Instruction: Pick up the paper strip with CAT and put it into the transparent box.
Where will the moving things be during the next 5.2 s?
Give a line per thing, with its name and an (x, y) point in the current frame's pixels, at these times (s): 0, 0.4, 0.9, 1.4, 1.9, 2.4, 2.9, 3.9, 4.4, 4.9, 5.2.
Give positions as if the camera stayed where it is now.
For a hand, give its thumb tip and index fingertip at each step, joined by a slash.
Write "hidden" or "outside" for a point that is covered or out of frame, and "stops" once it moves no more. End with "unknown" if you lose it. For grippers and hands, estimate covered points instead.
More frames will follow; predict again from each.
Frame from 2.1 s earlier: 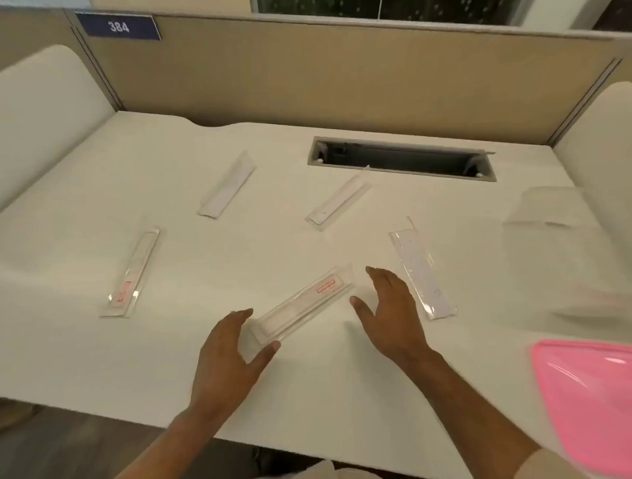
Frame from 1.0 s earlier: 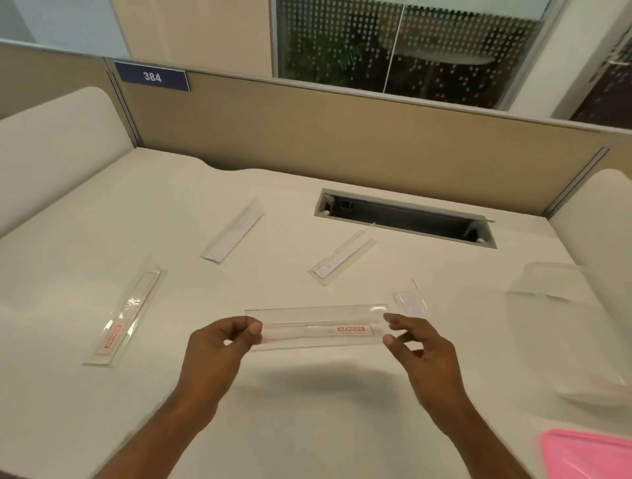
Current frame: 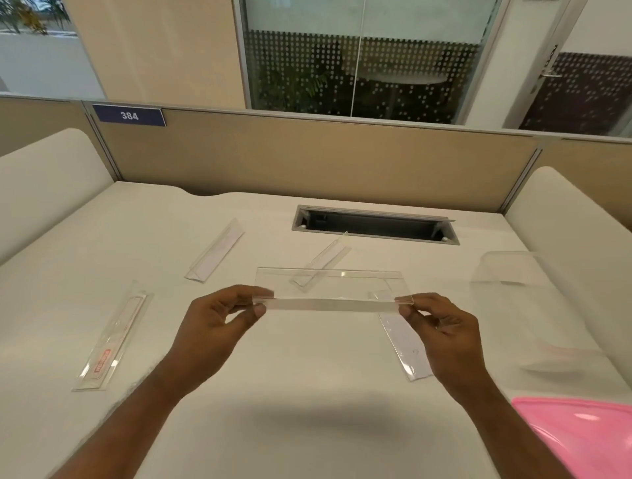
clear holder with CAT paper strip: (333, 293) (338, 304) (348, 300) (358, 299) (370, 316) (396, 311) (486, 292) (538, 297) (521, 305) (512, 308) (508, 317)
left hand: (263, 308)/(270, 293) (267, 297)/(271, 287) (269, 291)/(278, 284) (277, 286)/(287, 281) (299, 295)/(305, 289) (327, 288)/(327, 281) (366, 318)/(351, 289) (371, 321)/(355, 294) stops
right hand: (401, 309)/(399, 303) (411, 295)/(408, 291) (429, 285)/(417, 283) (439, 286)/(427, 285) (429, 327)/(435, 271) (439, 349)/(436, 299) (510, 338)/(527, 297) (545, 320)/(573, 305) (538, 342)/(546, 316) (540, 340)/(531, 325) (520, 328)/(531, 315)

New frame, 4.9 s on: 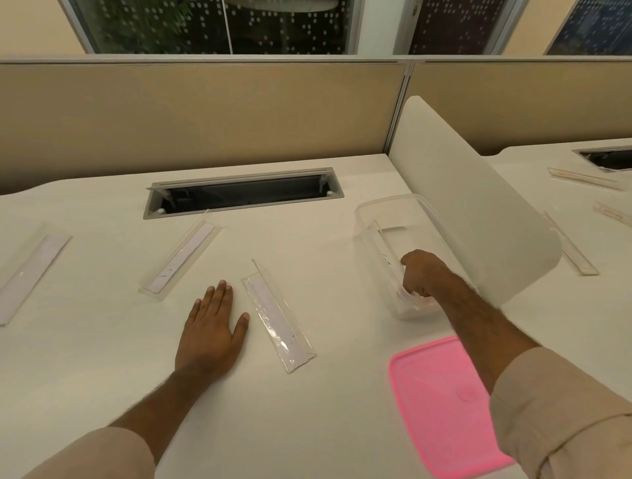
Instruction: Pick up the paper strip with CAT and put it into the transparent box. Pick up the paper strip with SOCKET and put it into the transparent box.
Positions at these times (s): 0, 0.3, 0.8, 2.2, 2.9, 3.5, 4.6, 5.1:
clear holder with SOCKET paper strip: (278, 319) (278, 319) (278, 319) (235, 358) (149, 358) (156, 326) (109, 301) (155, 314)
left hand: (241, 315)/(225, 285) (242, 314)/(225, 285) (242, 314)/(225, 285) (152, 388)/(149, 323) (9, 409)/(62, 345) (28, 330)/(93, 329) (126, 332)/(130, 332) (122, 391)/(103, 341)
right hand: (413, 287)/(408, 272) (394, 280)/(407, 261) (362, 255)/(360, 246) (283, 359)/(285, 366) (200, 344)/(203, 341) (205, 299)/(205, 298) (142, 371)/(178, 332) (188, 344)/(201, 283)

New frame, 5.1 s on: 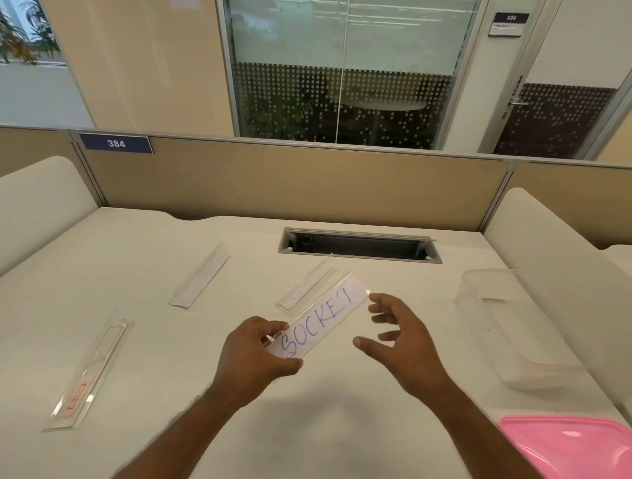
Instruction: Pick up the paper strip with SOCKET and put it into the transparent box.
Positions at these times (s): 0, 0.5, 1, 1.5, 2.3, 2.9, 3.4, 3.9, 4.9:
clear holder with SOCKET paper strip: (318, 318) (323, 337) (332, 335) (349, 332) (382, 330) (502, 290) (532, 307) (499, 321) (492, 330)
left hand: (302, 365)/(289, 327) (286, 366)/(292, 318) (278, 365)/(281, 313) (293, 360)/(297, 308) (330, 353)/(336, 305) (381, 349)/(360, 321) (392, 358)/(364, 328) (392, 357)/(364, 327) (376, 350)/(360, 326)
right hand: (355, 340)/(370, 298) (369, 351)/(366, 299) (386, 356)/(386, 308) (412, 359)/(414, 308) (452, 361)/(452, 307) (548, 333)/(570, 298) (558, 333)/(583, 308) (517, 357)/(539, 331) (503, 311)/(519, 311)

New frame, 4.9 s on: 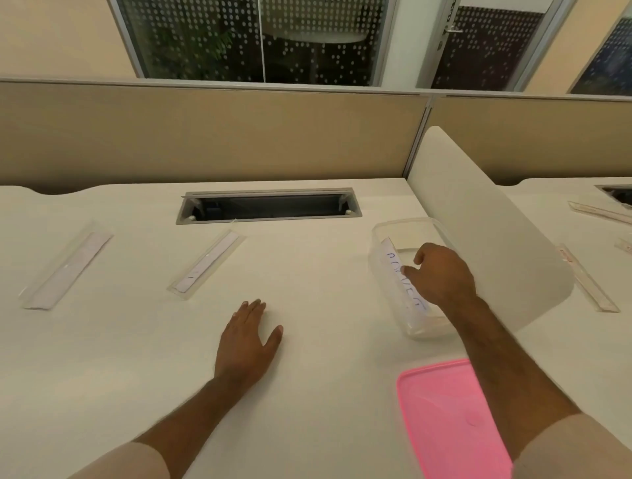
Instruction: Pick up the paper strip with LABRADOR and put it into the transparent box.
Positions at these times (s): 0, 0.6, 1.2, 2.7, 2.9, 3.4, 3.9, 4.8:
clear holder with LABRADOR paper strip: (206, 262) (206, 262) (207, 256) (213, 329) (197, 308) (142, 312) (165, 312) (204, 345)
left hand: (278, 325)/(262, 300) (173, 286)/(167, 270) (167, 274)/(170, 271) (206, 327)/(219, 312) (183, 322)/(191, 317) (117, 325)/(118, 324) (115, 332)/(126, 326) (163, 386)/(167, 314)
right hand: (403, 267)/(420, 264) (254, 262)/(252, 254) (233, 234)/(232, 221) (221, 315)/(213, 317) (204, 322)/(201, 285) (200, 351)/(207, 291) (200, 364)/(213, 313) (238, 367)/(236, 313)

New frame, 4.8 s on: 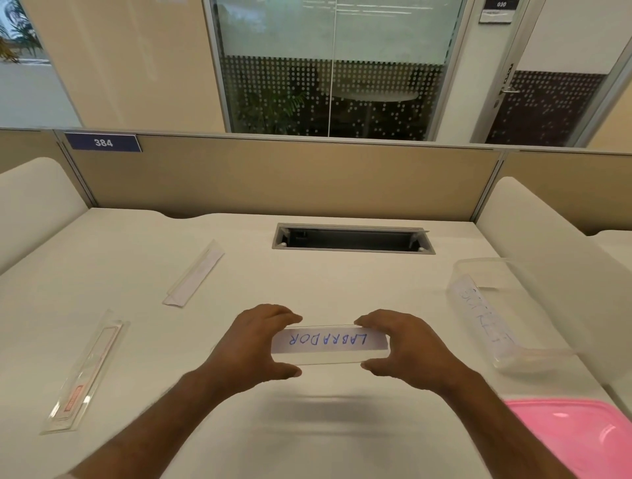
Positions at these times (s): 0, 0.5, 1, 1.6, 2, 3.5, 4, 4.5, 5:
clear holder with LABRADOR paper strip: (330, 343) (331, 338) (302, 297) (302, 297) (313, 300) (337, 319) (355, 324) (396, 333) (463, 310)
left hand: (304, 369)/(303, 313) (306, 367)/(308, 319) (306, 326)/(290, 326) (321, 295)/(308, 307) (320, 301)/(310, 317) (285, 340)/(288, 293) (304, 342)/(308, 295) (343, 348)/(345, 304) (392, 335)/(376, 284)
right hand: (361, 363)/(356, 320) (358, 348)/(347, 306) (342, 319)/(352, 276) (316, 349)/(326, 302) (333, 341)/(344, 301) (395, 343)/(385, 297) (411, 347)/(403, 300) (447, 356)/(436, 313) (508, 343)/(505, 300)

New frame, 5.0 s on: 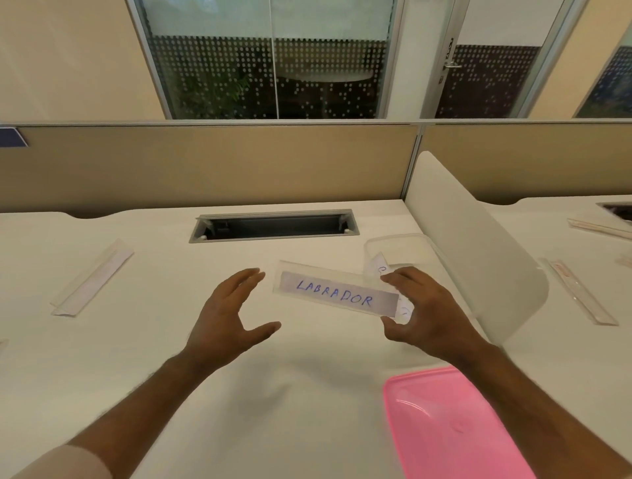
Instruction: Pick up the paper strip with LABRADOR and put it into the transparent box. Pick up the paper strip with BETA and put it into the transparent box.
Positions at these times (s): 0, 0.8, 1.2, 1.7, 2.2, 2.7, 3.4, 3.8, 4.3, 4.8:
clear holder with LABRADOR paper strip: (337, 291) (432, 271) (419, 282) (411, 288) (389, 282) stops
clear strip holder with red label: outside outside outside outside outside outside outside (17, 361) (99, 349) (167, 346)
left hand: (277, 324)/(261, 273) (305, 329)/(280, 300) (304, 330)/(279, 299) (304, 330)/(279, 300) (285, 331)/(266, 305) (130, 360)/(115, 330) outside outside (61, 390)/(67, 380) (150, 363)/(153, 342)
right hand: (384, 320)/(383, 277) (445, 297)/(463, 283) (433, 315)/(444, 290) (425, 321)/(431, 307) (378, 287)/(386, 278) (203, 332)/(206, 317) (27, 374)/(34, 358) (64, 350)/(64, 333) (137, 335)/(131, 332) (187, 340)/(181, 341)

